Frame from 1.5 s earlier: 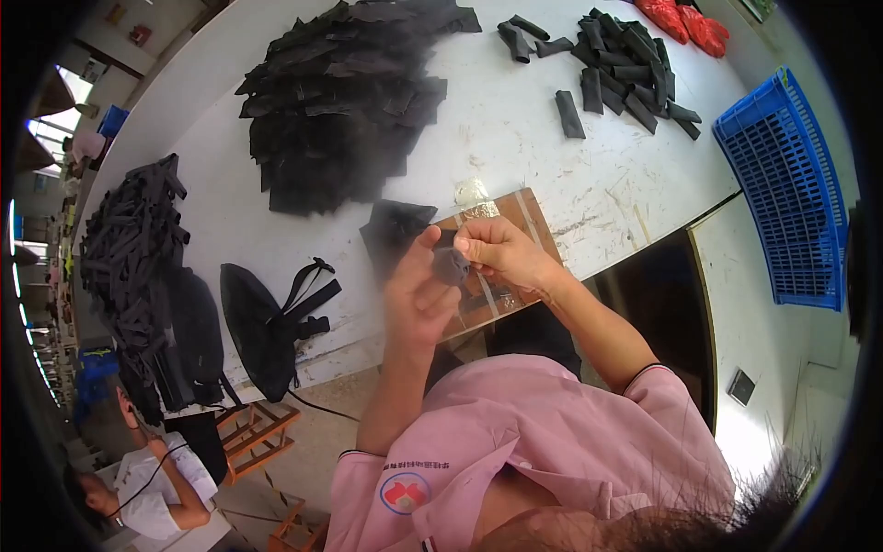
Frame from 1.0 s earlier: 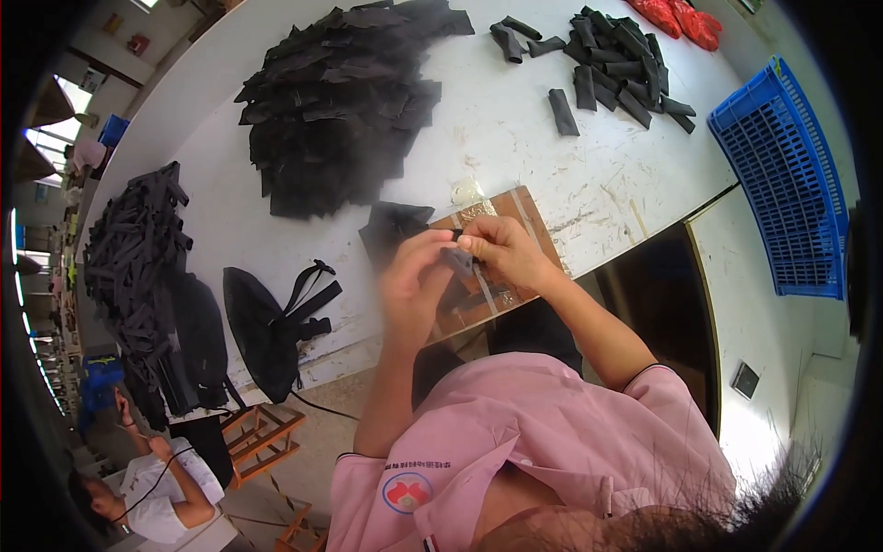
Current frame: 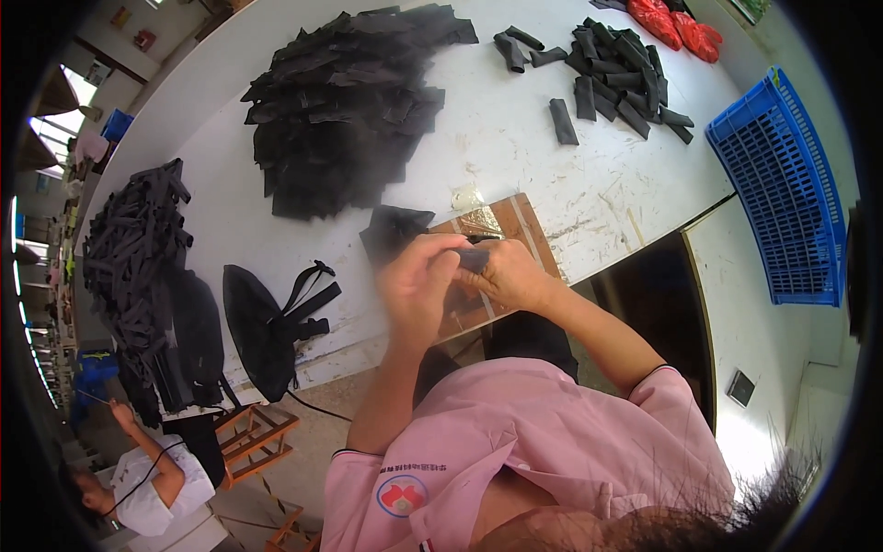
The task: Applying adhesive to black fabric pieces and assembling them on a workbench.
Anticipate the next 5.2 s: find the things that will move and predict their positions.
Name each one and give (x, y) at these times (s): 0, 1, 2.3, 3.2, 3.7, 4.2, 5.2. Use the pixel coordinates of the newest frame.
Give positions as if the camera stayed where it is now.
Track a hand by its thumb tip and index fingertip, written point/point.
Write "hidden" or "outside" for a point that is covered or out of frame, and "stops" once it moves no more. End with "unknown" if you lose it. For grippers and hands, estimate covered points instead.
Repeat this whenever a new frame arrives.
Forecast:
black fabric sleeve: (468, 258) (597, 104) stops
black fabric sleeve: hidden (423, 291) (432, 293) (422, 300) (438, 309) (455, 293) (414, 258)
left hand: (461, 262)/(460, 234) (420, 290)/(401, 279) (400, 334)/(400, 331) (399, 320)/(393, 309) (430, 331)/(420, 308) (431, 290)/(431, 258) (393, 269)/(398, 260)
right hand: (456, 278)/(474, 272) (503, 260)/(500, 283) (431, 318)/(452, 318) (422, 318)/(428, 327) (448, 310)/(450, 316) (461, 271)/(469, 285) (453, 279)/(477, 259)

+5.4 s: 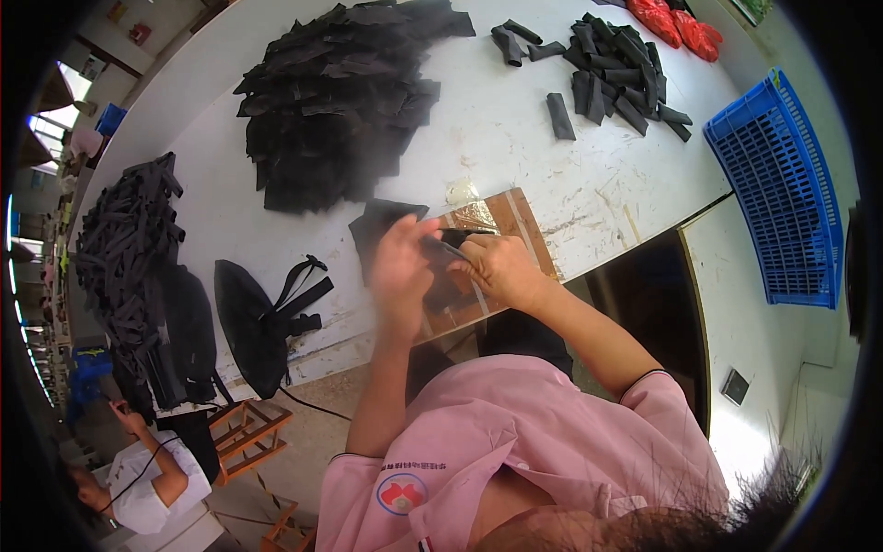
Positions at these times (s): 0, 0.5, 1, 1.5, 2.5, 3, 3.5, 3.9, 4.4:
black fabric sleeve: (447, 250) (460, 258) (434, 268) (499, 194) (568, 103) stops
black fabric sleeve: hidden hidden hidden hidden (367, 238) (381, 269) (379, 270) (409, 266) (420, 277)
left hand: (433, 263)/(425, 239) (462, 251)/(455, 249) (398, 264)/(403, 251) (373, 259)/(374, 253) (366, 278)/(367, 266) (368, 280)/(371, 278) (362, 284)/(357, 282) (389, 293)/(380, 295) (399, 306)/(391, 291)
right hand: (454, 277)/(474, 263) (456, 272)/(471, 267) (449, 272)/(471, 264) (479, 214)/(478, 225) (456, 309)/(464, 327) (394, 307)/(400, 287) (390, 275)/(392, 270) (405, 295)/(405, 287) (421, 300)/(425, 307)

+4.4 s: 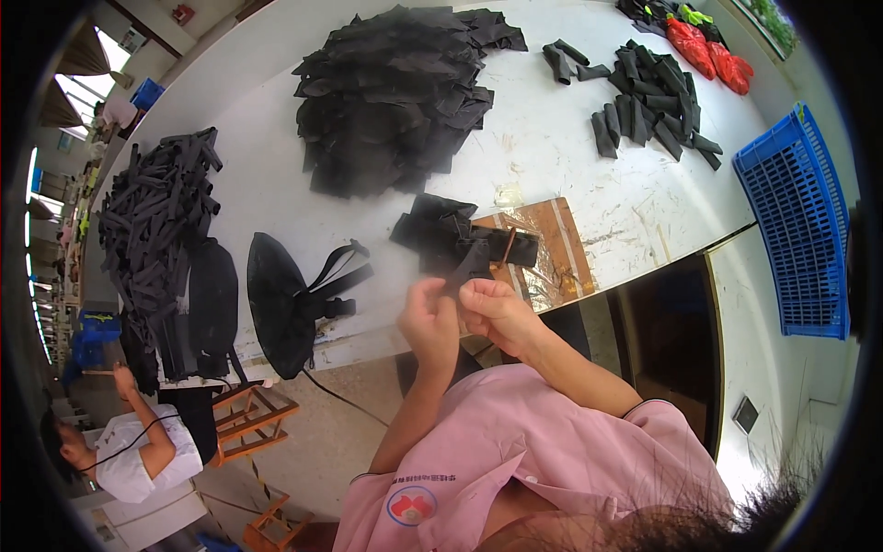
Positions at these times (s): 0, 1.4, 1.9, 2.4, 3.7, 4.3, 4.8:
black fabric sleeve: (468, 268) (488, 257) (493, 260) (492, 260) (480, 257) (468, 240) (586, 120)
left hand: (442, 296)/(436, 280) (474, 240)/(486, 223) (480, 250)/(486, 229) (484, 258)/(486, 234) (461, 236)/(470, 227) (459, 236)/(463, 230) (466, 261)/(462, 259)
right hand: (468, 289)/(470, 297) (508, 226)/(511, 250) (508, 228)/(515, 253) (505, 236)/(511, 257) (498, 264)/(521, 263) (503, 222)/(521, 227) (522, 273)/(523, 295)

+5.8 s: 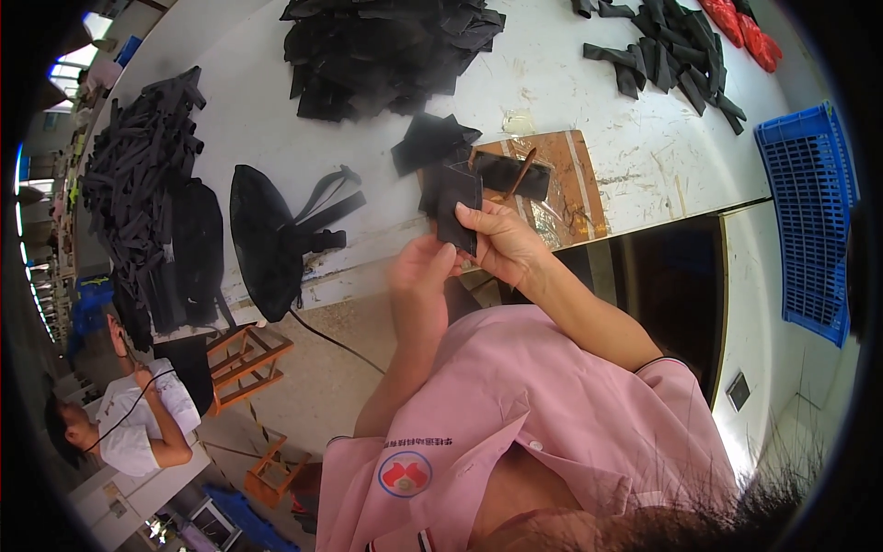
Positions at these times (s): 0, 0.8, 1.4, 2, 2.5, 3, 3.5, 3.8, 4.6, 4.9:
black fabric sleeve: (459, 210) (452, 205) (458, 207) (462, 214) (467, 219) (476, 228) (522, 200) (510, 174) (509, 174) (510, 187)
left hand: (447, 246)/(447, 240) (434, 242)/(432, 240) (451, 241)/(448, 239) (452, 251)/(438, 234) (450, 246)/(437, 225) (472, 236)/(470, 226) (513, 184)/(535, 132) (482, 166)/(501, 149) (483, 176)/(481, 157) (487, 188)/(493, 165)
right hand: (463, 204)/(451, 203) (454, 247)/(455, 238) (464, 239)/(465, 231) (464, 241)/(463, 243) (474, 225)/(477, 243) (490, 232)/(494, 236) (549, 138)/(545, 173) (525, 151)/(530, 183) (513, 152)/(516, 176) (516, 161)/(520, 185)

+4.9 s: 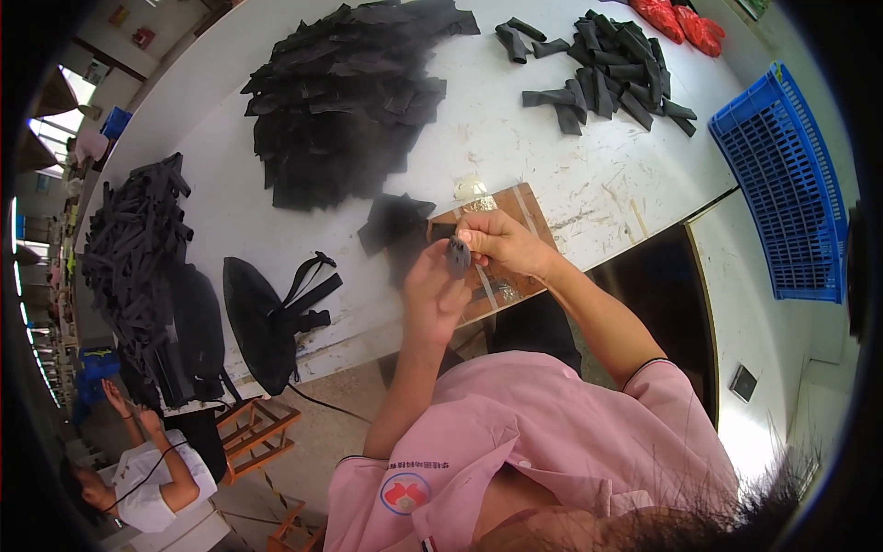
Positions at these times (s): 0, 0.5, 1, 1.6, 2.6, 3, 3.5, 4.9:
black fabric sleeve: (457, 255) (429, 246) (463, 244) (460, 242) (447, 257) (446, 264) (517, 117) (517, 117)
black fabric sleeve: hidden hidden hidden hidden hidden hidden (417, 267) (423, 289)
left hand: (437, 260)/(440, 238) (422, 254)/(420, 247) (474, 248)/(471, 237) (472, 244)/(468, 237) (405, 255)/(409, 236) (429, 250)/(433, 240) (387, 244)/(370, 221) (440, 312)/(438, 314)
right hand: (457, 232)/(467, 251) (460, 260)/(478, 245) (466, 261)/(472, 256) (465, 257)/(478, 261) (459, 261)/(479, 258) (462, 265)/(481, 262) (516, 197)/(502, 214) (444, 314)/(446, 298)

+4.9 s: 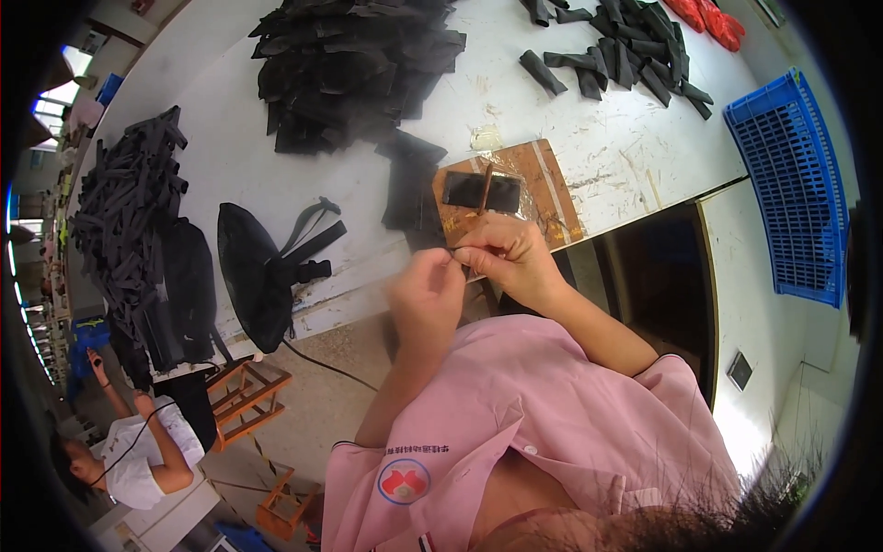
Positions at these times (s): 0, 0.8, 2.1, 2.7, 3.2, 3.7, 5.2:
black fabric sleeve: (435, 240) (454, 223) (472, 203) (460, 195) (483, 205) (466, 212) hidden
left hand: (456, 262)/(454, 265) (449, 260)/(432, 236) (463, 194)/(457, 168) (484, 196)/(484, 179) (480, 194)/(482, 175) (438, 191)/(444, 182) (380, 153)/(370, 158)
right hand: (462, 264)/(463, 248) (471, 237)/(473, 251) (483, 180)/(489, 203) (482, 212)/(495, 202) (480, 216)/(497, 206) (475, 216)/(500, 212) (457, 268)/(471, 278)

